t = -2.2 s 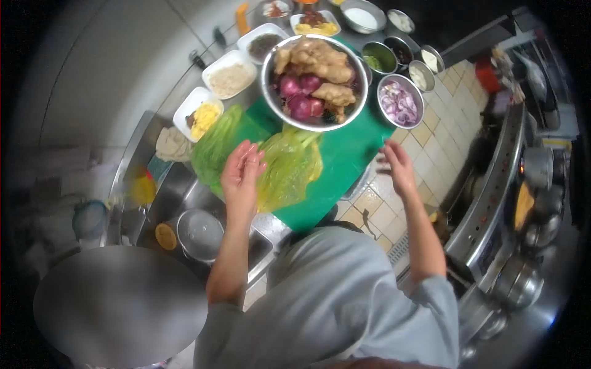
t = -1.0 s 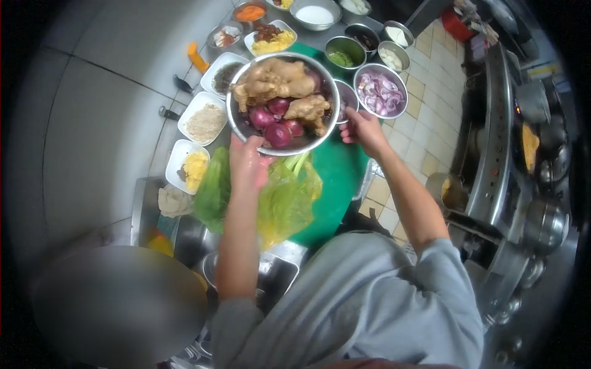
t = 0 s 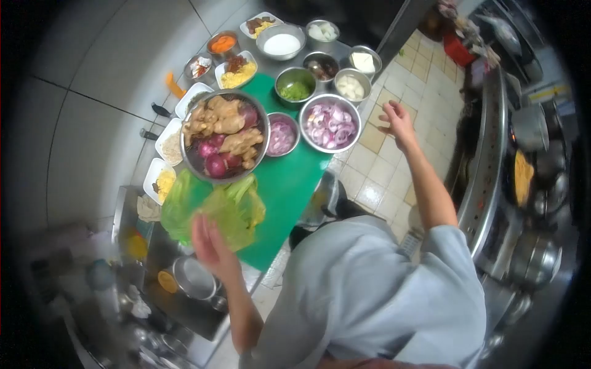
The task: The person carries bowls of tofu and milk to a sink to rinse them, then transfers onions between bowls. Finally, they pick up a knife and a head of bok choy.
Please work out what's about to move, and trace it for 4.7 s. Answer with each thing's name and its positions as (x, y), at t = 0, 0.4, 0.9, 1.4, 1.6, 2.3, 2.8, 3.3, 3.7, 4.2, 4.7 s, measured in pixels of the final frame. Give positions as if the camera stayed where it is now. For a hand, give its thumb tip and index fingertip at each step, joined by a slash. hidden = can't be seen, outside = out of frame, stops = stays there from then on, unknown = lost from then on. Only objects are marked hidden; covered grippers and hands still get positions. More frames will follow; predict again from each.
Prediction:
steel bowl of tofu: (364, 62) (363, 60) (362, 59) (360, 58) (370, 62) (414, 148) (404, 155) (383, 176) (346, 239) (268, 331) (223, 343)
steel bowl of dark mushrooms: (320, 67) (320, 67) (320, 67) (320, 67) (319, 65) (328, 48) (322, 25) (285, 81) (219, 335) outside outside
steel bowl of small cream-colored chunks: (351, 86) (351, 86) (351, 86) (351, 86) (351, 87) (348, 81) (344, 59) (351, 147) (276, 339) outside outside
left hand: (214, 230)/(194, 218) (337, 179)/(330, 166) (353, 105)/(350, 96) (353, 82)/(349, 75) (337, 83)/(333, 78) (338, 65)/(338, 66) (335, 45)/(336, 44) (333, 136)/(327, 135) (254, 352)/(252, 345) outside outside
right hand: (385, 104)/(389, 102) (372, 66)/(375, 64) (373, 65)/(372, 61) (370, 66)/(367, 59) (380, 69)/(377, 61) (423, 153)/(421, 142) (416, 158)/(411, 145) (396, 173)/(386, 161) (360, 232)/(342, 223) (272, 326)/(256, 322) (221, 339)/(212, 335)

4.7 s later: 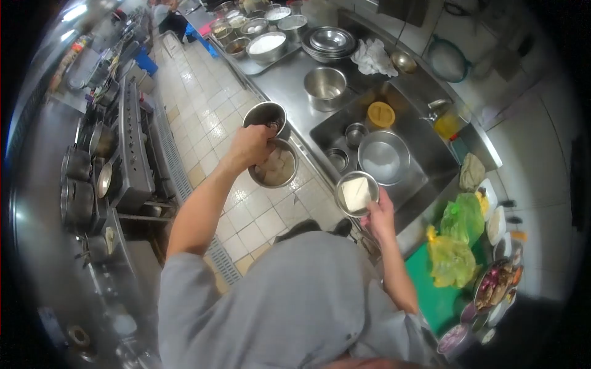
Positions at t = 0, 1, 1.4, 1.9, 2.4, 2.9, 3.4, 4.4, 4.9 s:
steel bowl of tofu: (356, 194) (301, 108) (300, 97) stops
steel bowl of dark mushrooms: (265, 120) (284, 56) (294, 56) hidden hidden hidden hidden hidden hidden
steel bowl of small cream-colored chunks: (273, 163) (280, 82) (284, 75) hidden hidden hidden hidden hidden hidden
steel bowl of white radish pieces: (488, 336) (488, 336) (488, 336) (488, 336) (488, 336) (488, 336) (488, 336) (469, 347) (460, 361)
left hand: (271, 147)/(271, 142) (283, 72)/(283, 72) (287, 68)/(293, 63) (371, 133)/(382, 125) (410, 244)/(417, 237) (428, 247)/(432, 237) (372, 275)/(371, 265) (322, 323)/(319, 316) (436, 346)/(441, 330)
right hand: (369, 201)/(370, 185) (308, 116)/(317, 110) (339, 136)/(349, 133) (354, 301)/(354, 295) (362, 351)/(362, 346) outside (471, 351)/(467, 351) (465, 352)/(468, 349) outside/(464, 362)

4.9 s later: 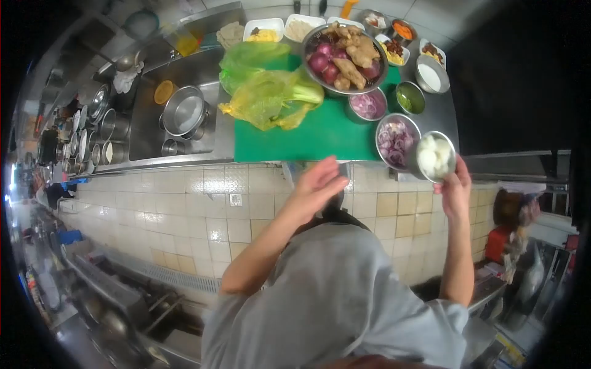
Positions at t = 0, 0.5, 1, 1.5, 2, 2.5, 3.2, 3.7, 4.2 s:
steel bowl of white radish pieces: (434, 156) (360, 156) (302, 206) (280, 289) (242, 296) (191, 320) (141, 310) (127, 311) (97, 290)
steel bowl of milk: (431, 76) (431, 76) (431, 76) (434, 83) (448, 122) (291, 192) (163, 204) (113, 214) (92, 221)
left hand: (339, 178)/(331, 157) (347, 172)/(340, 147) (312, 234)/(288, 212) (293, 307)/(279, 290) (255, 312)/(246, 303) (201, 333)/(194, 326) (148, 320)/(146, 315) (131, 315)/(134, 315) (99, 296)/(101, 295)
right hand: (446, 172)/(450, 152) (386, 164)/(379, 135) (448, 101)/(444, 101) (443, 98)/(442, 94) (462, 134)/(460, 126) (316, 206)/(309, 183) (170, 205)/(164, 191) (113, 211)/(110, 206) (91, 222)/(90, 216)

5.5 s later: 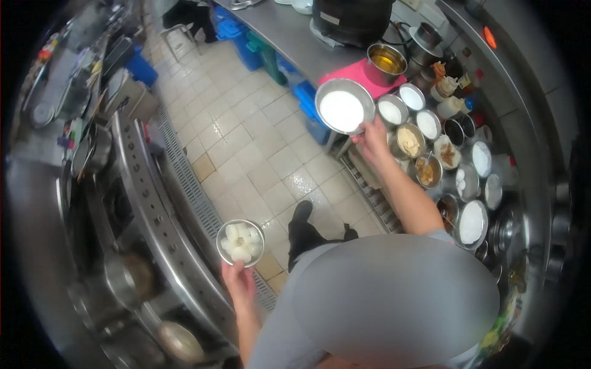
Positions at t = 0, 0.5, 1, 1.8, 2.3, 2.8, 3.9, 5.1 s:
steel bowl of white radish pieces: (240, 243) (230, 179) (402, 210) (470, 330) (456, 366) (472, 356) (488, 324) (507, 287)
steel bowl of milk: (344, 106) (348, 81) (348, 81) (348, 81) (348, 81) hidden hidden hidden
left hand: (241, 263)/(230, 243) (220, 196)/(218, 178) (386, 219)/(394, 196) (468, 329)/(471, 319) (463, 363)/(464, 359) (474, 356)/(477, 351) (507, 286)/(505, 282) (511, 290)/(513, 282)
right hand: (361, 123)/(362, 113) (351, 99)/(358, 96) (433, 269)/(430, 258) (440, 354)/(442, 342) outside/(454, 360) (467, 359)/(473, 349) (490, 327)/(491, 320) (505, 290)/(505, 283)

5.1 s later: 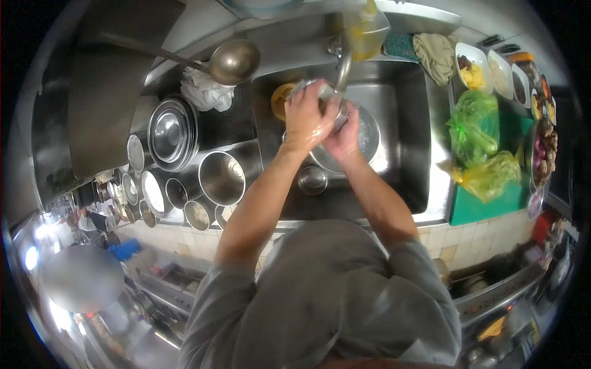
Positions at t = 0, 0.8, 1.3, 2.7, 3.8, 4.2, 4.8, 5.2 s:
steel bowl of white radish pieces: (325, 105) (350, 109) (433, 100) (319, 113) (299, 147) (234, 222) (83, 261) (47, 206)
left hand: (335, 101)/(319, 82) (357, 102)/(346, 76) (405, 74)/(419, 75) (316, 142)/(303, 128) (297, 182)/(282, 175) (254, 261)/(233, 257) (95, 273)/(92, 276) (50, 212)/(50, 215)
right hand: (350, 103)/(327, 98) (366, 104)/(339, 96) (440, 105)/(457, 84) (348, 106)/(319, 98) (327, 64)/(322, 65) (335, 91)/(331, 87) (392, 141)/(386, 136) (362, 150)/(358, 145)

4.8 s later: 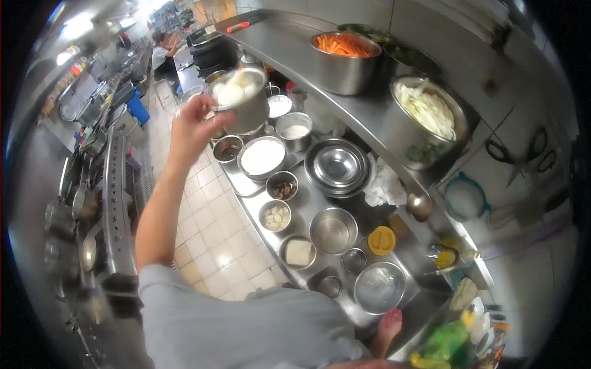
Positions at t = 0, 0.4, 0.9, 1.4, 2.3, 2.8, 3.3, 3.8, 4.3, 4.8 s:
steel bowl of tofu: (298, 252) (298, 252) (298, 252) (298, 252) (298, 252) (298, 252) (298, 252) (298, 252) (292, 257) (379, 299)
steel bowl of white radish pieces: (237, 96) (262, 26) (303, 24) (307, 26) (309, 26) (309, 26) hidden hidden hidden hidden
left hand: (227, 118)/(217, 110) (260, 32)/(249, 29) (305, 25)/(295, 21) (286, 40)/(286, 36) (302, 22)/(298, 15) (308, 21)/(300, 16) (255, 38)/(259, 28) (276, 250)/(273, 249) (278, 256)/(278, 261) (371, 290)/(364, 293)
right hand: (401, 314)/(399, 309) (394, 303)/(392, 299) (392, 307)/(393, 305) (387, 295)/(388, 295) (390, 294)/(389, 294) (384, 299)/(381, 300) (381, 301)/(379, 300) (365, 291)/(366, 289) (378, 293)/(377, 291) (404, 297)/(385, 286)

